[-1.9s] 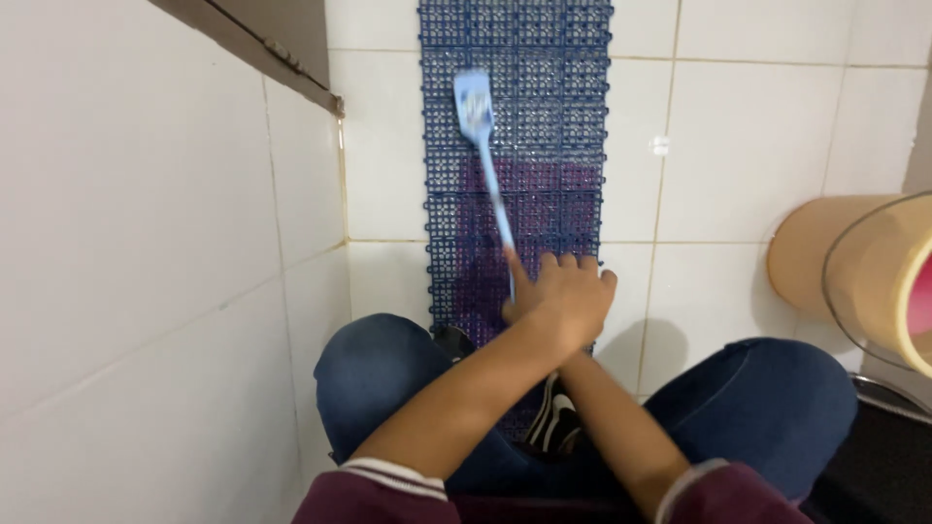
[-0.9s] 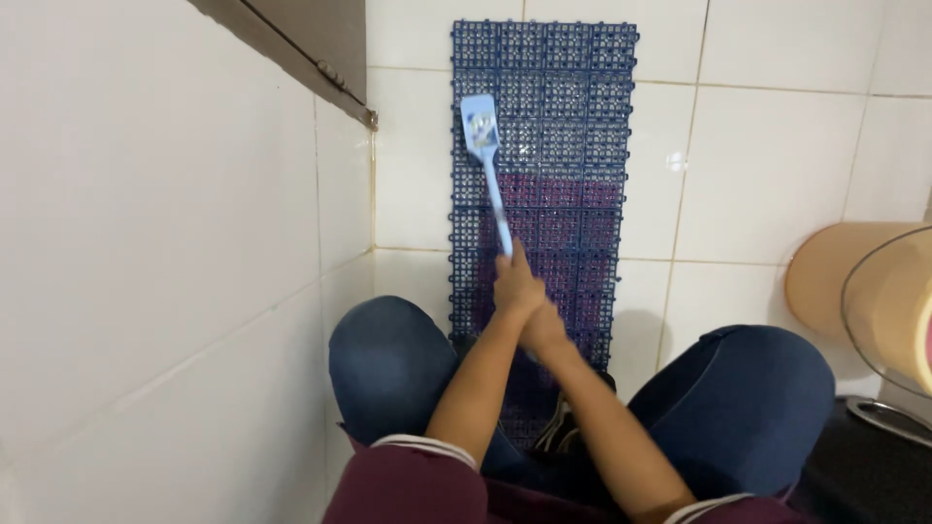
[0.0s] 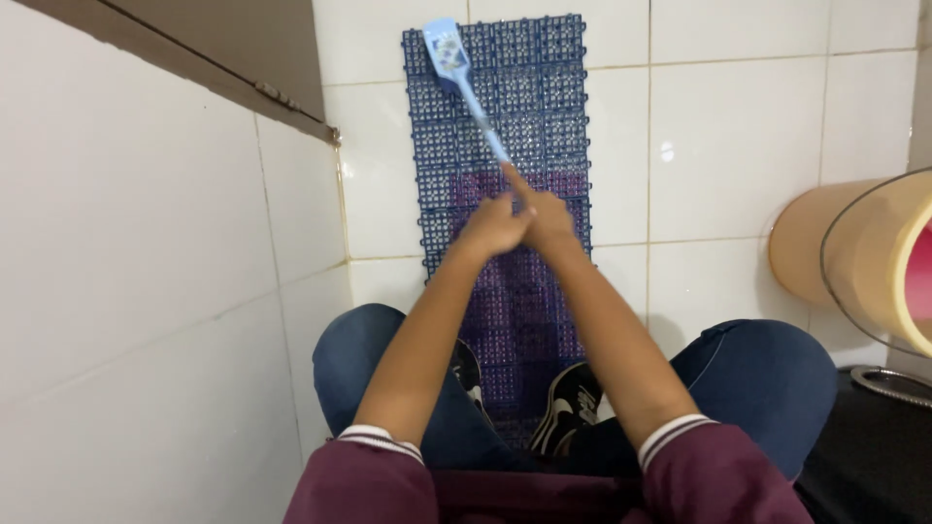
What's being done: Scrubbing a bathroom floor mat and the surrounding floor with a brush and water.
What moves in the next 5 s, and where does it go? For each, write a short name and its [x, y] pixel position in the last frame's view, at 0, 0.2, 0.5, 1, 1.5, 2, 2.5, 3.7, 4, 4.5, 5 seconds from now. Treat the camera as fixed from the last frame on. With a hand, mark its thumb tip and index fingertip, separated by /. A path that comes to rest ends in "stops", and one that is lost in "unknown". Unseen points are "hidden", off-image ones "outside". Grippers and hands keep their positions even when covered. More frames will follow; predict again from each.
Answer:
light blue long-handled scrub brush: [475, 106] [574, 105] [533, 115] [523, 152] [472, 204] [476, 222] [472, 189] [505, 187] [520, 226] [564, 199] [590, 212]
left hand: [532, 203]/[510, 194] [557, 240]/[539, 215] [533, 235]/[527, 214] [539, 232]/[534, 209] [552, 252]/[553, 234] [547, 251]/[549, 231] [536, 246]/[541, 229] [560, 278]/[564, 265] [565, 281]/[568, 264] [561, 276]/[563, 258] [560, 273]/[561, 254]
right hand: [515, 216]/[513, 158] [550, 219]/[568, 167] [557, 237]/[564, 185] [555, 280]/[551, 228] [482, 327]/[492, 284] [499, 355]/[506, 316] [500, 260]/[504, 248] [509, 278]/[516, 279] [539, 275]/[543, 265] [561, 256]/[558, 265] [585, 260]/[570, 284]

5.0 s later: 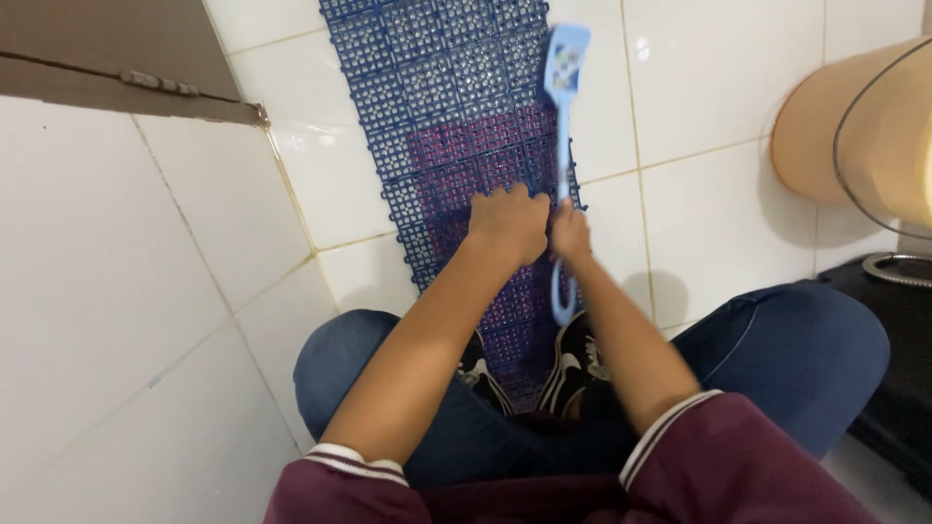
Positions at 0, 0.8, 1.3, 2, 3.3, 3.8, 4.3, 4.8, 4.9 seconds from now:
light blue long-handled scrub brush: [564, 146] [459, 233] [461, 194] [445, 206] [525, 132] [548, 157] [516, 199] [529, 208] [555, 201]
left hand: [535, 233]/[534, 210] [515, 171]/[561, 98] [519, 182]/[533, 128] [513, 191]/[496, 147] [477, 206]/[473, 198] [482, 209]/[483, 200] [461, 158]/[459, 133] [490, 158]/[480, 129] [491, 160]/[481, 133]
right hand: [565, 201]/[554, 228] [482, 292]/[480, 277] [473, 248]/[469, 226] [471, 269]/[474, 250] [537, 201]/[532, 222] [545, 227]/[535, 248] [550, 206]/[575, 226] [560, 212]/[590, 238] [585, 210]/[611, 236]

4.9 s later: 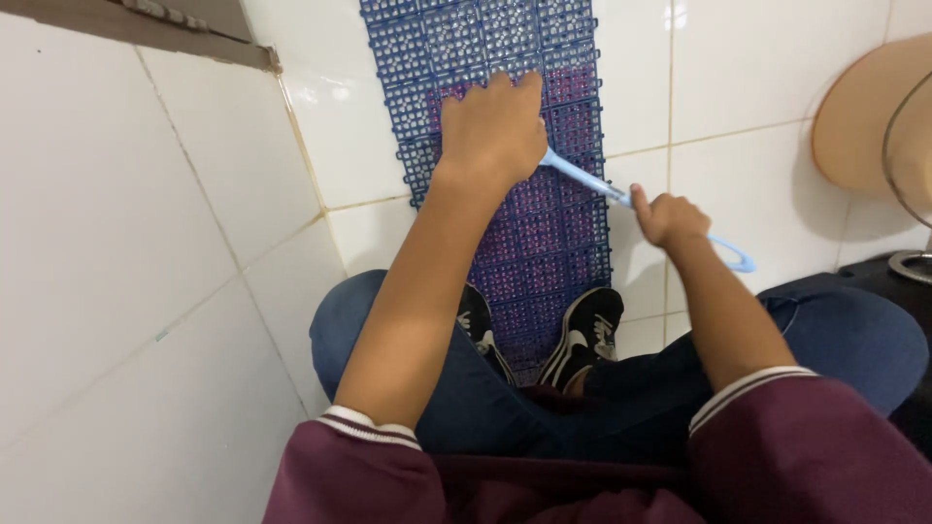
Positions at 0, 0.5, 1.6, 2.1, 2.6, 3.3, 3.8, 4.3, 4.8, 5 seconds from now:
light blue long-handled scrub brush: [585, 176] [433, 187] [604, 36] [602, 60] [551, 61] [523, 114] [456, 96] outside [580, 8] [563, 141]
left hand: [534, 125]/[524, 94] [550, 114]/[541, 79] [571, 188]/[571, 157] [581, 176]/[581, 153] [561, 168]/[553, 144] [562, 180]/[562, 164] [578, 174]/[579, 146] [569, 177]/[575, 140] [562, 186]/[564, 159] [563, 185]/[564, 157]
right hand: [618, 187]/[641, 217] [491, 256]/[498, 265] [577, 134]/[601, 128] [557, 174]/[596, 154] [538, 165]/[562, 149] [537, 255]/[527, 252] [494, 238]/[502, 208] [532, 120]/[534, 131] [592, 134]/[591, 152] [555, 257]/[549, 261]

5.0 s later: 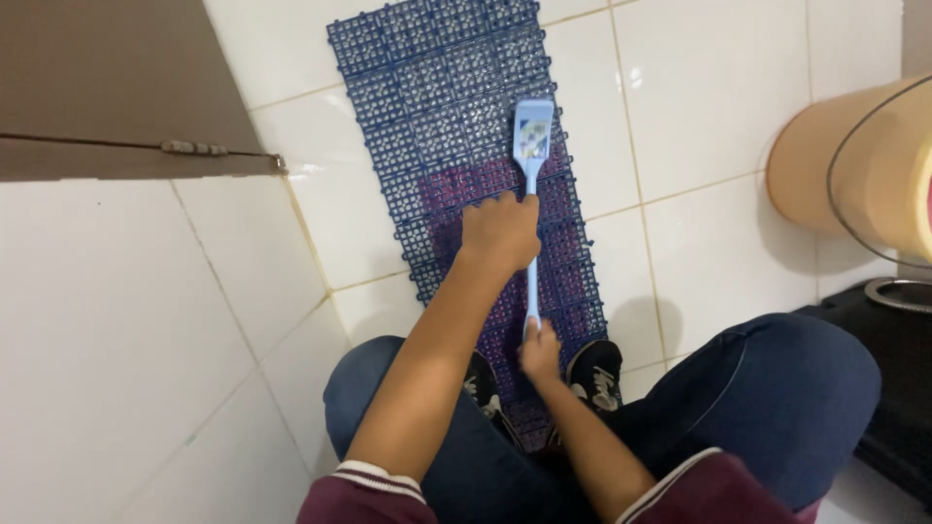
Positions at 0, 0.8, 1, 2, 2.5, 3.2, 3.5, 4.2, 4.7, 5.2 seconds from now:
light blue long-handled scrub brush: [532, 194] [573, 186] [717, 47] [649, 19] [594, 62] [672, 45] [741, 11] [732, 215] [673, 143] [709, 193]
yellow plastic bucket with pink dipper: [866, 167] [866, 167] [866, 167] [866, 167] [866, 167] [866, 167] [866, 167] [870, 190] [859, 191] [829, 203]
left hand: [528, 235]/[527, 210] [546, 219]/[547, 199] [568, 226]/[572, 200] outside outside outside outside [931, 99]/outside outside/[913, 74] [905, 94]/[881, 87]
right hand: [538, 301]/[533, 305] [572, 271]/[576, 278] [701, 131]/[707, 140] [655, 115]/[660, 87] [659, 137]/[661, 98] [700, 149]/[709, 101] [713, 116]/[747, 84] [730, 313]/[743, 268] [680, 232]/[705, 192] [667, 281]/[696, 252]

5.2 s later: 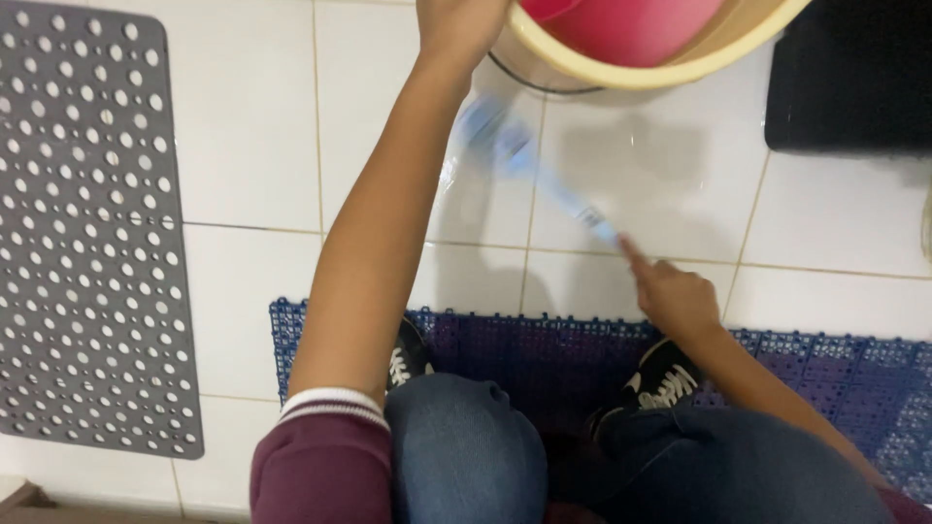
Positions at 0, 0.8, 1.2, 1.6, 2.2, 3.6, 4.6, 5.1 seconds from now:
light blue long-handled scrub brush: [555, 185] [588, 166] [641, 41] [620, 19] [672, 55] [717, 231] [682, 303] [805, 387]
yellow plastic bucket with pink dipper: [641, 26] [349, 18] outside outside outside [352, 0] outside outside
left hand: outside [247, 42]/[254, 48] [217, 76]/[213, 78] [218, 80]/[210, 71] [212, 95]/[198, 78] [321, 53]/[309, 50] [890, 138]/outside [747, 215]/[806, 201]
right hand: [634, 280]/[615, 240] [665, 256]/[654, 213] [665, 170]/[663, 121] [644, 141]/[651, 86] [693, 177]/[709, 125] [730, 361]/[724, 318] [734, 408]/[744, 367] [731, 467]/[762, 442]

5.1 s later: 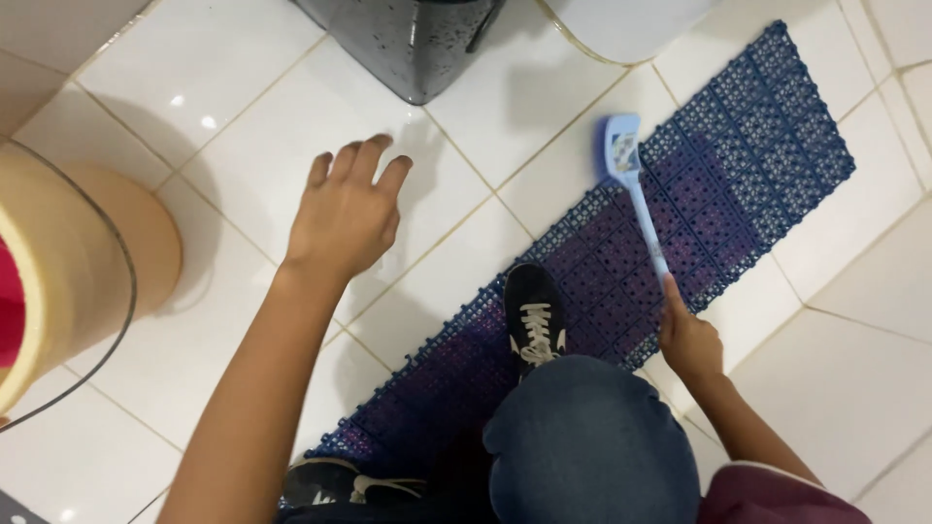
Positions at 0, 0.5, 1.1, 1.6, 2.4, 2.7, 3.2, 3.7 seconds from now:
light blue long-handled scrub brush: [642, 213] [530, 265] [481, 247] [465, 208] [242, 130] [331, 154] [385, 174] [405, 263]
left hand: [384, 200]/[403, 157] [383, 216]/[384, 197] [318, 190]/[315, 169] [258, 146]/[254, 129] [272, 167]/[268, 150] [274, 158]/[272, 140] [284, 142]/[285, 128] [354, 82]/[361, 60]
right hand: [651, 319]/[652, 280] [633, 304]/[612, 275] [582, 304]/[553, 271] [554, 261]/[532, 228] [364, 164]/[326, 131] [426, 199]/[401, 163] [483, 238]/[452, 204] [485, 311]/[470, 269]

